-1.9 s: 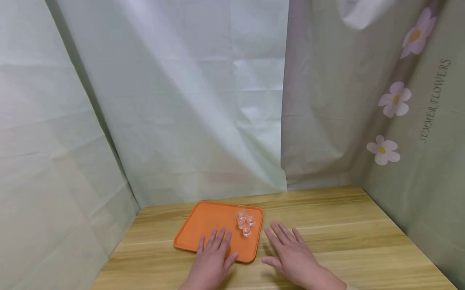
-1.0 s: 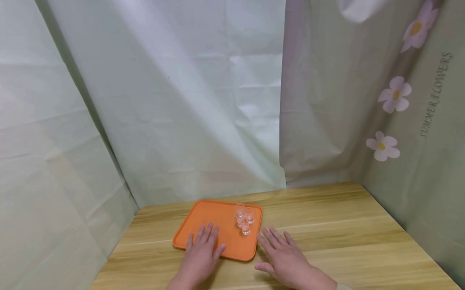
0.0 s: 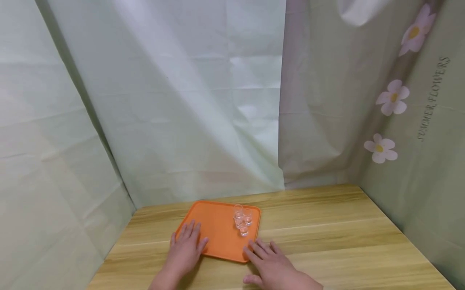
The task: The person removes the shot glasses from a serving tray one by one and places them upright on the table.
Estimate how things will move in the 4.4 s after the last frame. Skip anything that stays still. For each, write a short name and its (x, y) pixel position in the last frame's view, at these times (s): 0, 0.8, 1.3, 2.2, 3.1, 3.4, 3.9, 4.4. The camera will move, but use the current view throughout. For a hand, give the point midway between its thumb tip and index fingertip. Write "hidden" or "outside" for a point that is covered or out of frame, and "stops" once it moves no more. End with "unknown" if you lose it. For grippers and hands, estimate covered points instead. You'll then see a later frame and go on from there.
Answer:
orange serving tray: (217, 230) (217, 230) (218, 230) (222, 233) (227, 236) (229, 235) (235, 236) (240, 237)
clear shot glass: (243, 230) (243, 230) (243, 230) (248, 231) (253, 232) (256, 232) (262, 231) (268, 232)
clear shot glass: (248, 219) (248, 219) (248, 219) (252, 220) (255, 221) (257, 220) (262, 220) (268, 220)
clear shot glass: (239, 222) (239, 222) (239, 222) (243, 224) (247, 225) (249, 225) (255, 225) (260, 225)
clear shot glass: (238, 213) (238, 213) (238, 213) (241, 214) (244, 215) (246, 215) (252, 216) (257, 216)
left hand: (195, 232) (185, 234) (182, 238) (186, 246) (193, 252) (195, 254) (202, 257) (207, 259)
right hand: (235, 265) (233, 271) (234, 273) (243, 274) (254, 272) (259, 271) (268, 272) (274, 273)

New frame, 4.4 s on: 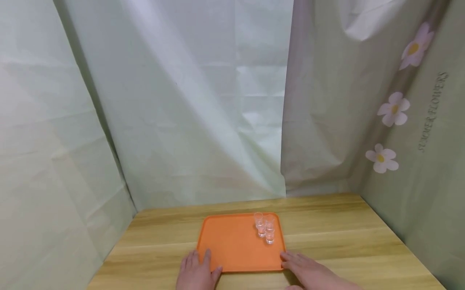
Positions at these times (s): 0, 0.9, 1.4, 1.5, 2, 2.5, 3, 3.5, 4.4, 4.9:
left hand: (207, 263) (194, 245) stops
right hand: (275, 279) (272, 237) (269, 233) (269, 233) (267, 234) (265, 236) stops

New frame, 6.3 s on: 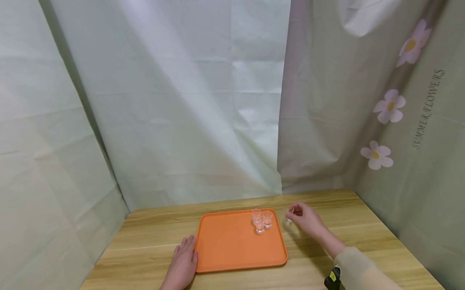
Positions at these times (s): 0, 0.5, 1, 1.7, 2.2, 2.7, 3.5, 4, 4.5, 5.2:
right hand: (281, 214) (282, 210) (283, 210) (283, 209) (280, 202) (265, 210) (259, 216) (257, 217) (257, 220) (261, 219)

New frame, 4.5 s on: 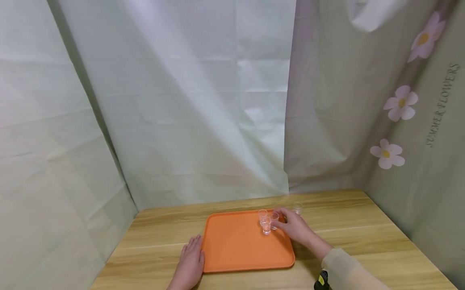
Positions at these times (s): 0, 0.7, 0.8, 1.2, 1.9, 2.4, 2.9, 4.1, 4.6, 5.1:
clear shot glass: (274, 222) (278, 223) (279, 223) (284, 223) (299, 224) (306, 221) (312, 215) (308, 212) stops
right hand: (264, 220) (267, 219) (268, 219) (273, 219) (288, 219) (296, 217) (302, 211) (300, 208) stops

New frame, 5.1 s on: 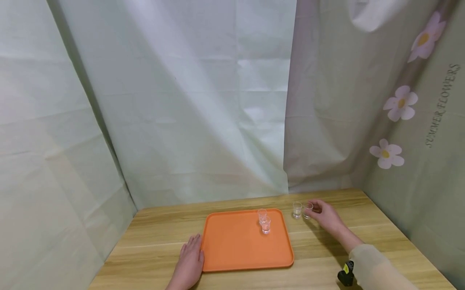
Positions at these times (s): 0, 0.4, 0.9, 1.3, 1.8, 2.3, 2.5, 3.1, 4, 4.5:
right hand: (299, 208) (301, 204) (294, 202) (285, 205) (273, 210) (263, 216) (260, 218) (258, 222) (257, 225) (257, 226)

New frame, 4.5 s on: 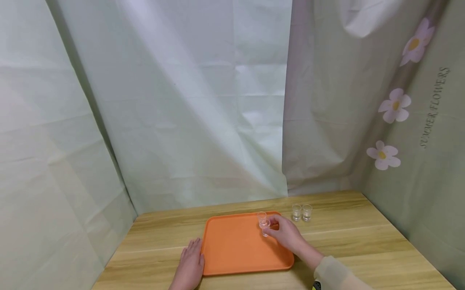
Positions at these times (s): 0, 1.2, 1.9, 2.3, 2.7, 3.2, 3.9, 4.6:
clear shot glass: (265, 229) (281, 228) (293, 227) (298, 226) (299, 226) (299, 227) (299, 227) hidden
right hand: (257, 228) (272, 225) (284, 223) (288, 224) (290, 224) (291, 224) (292, 215) (265, 216)

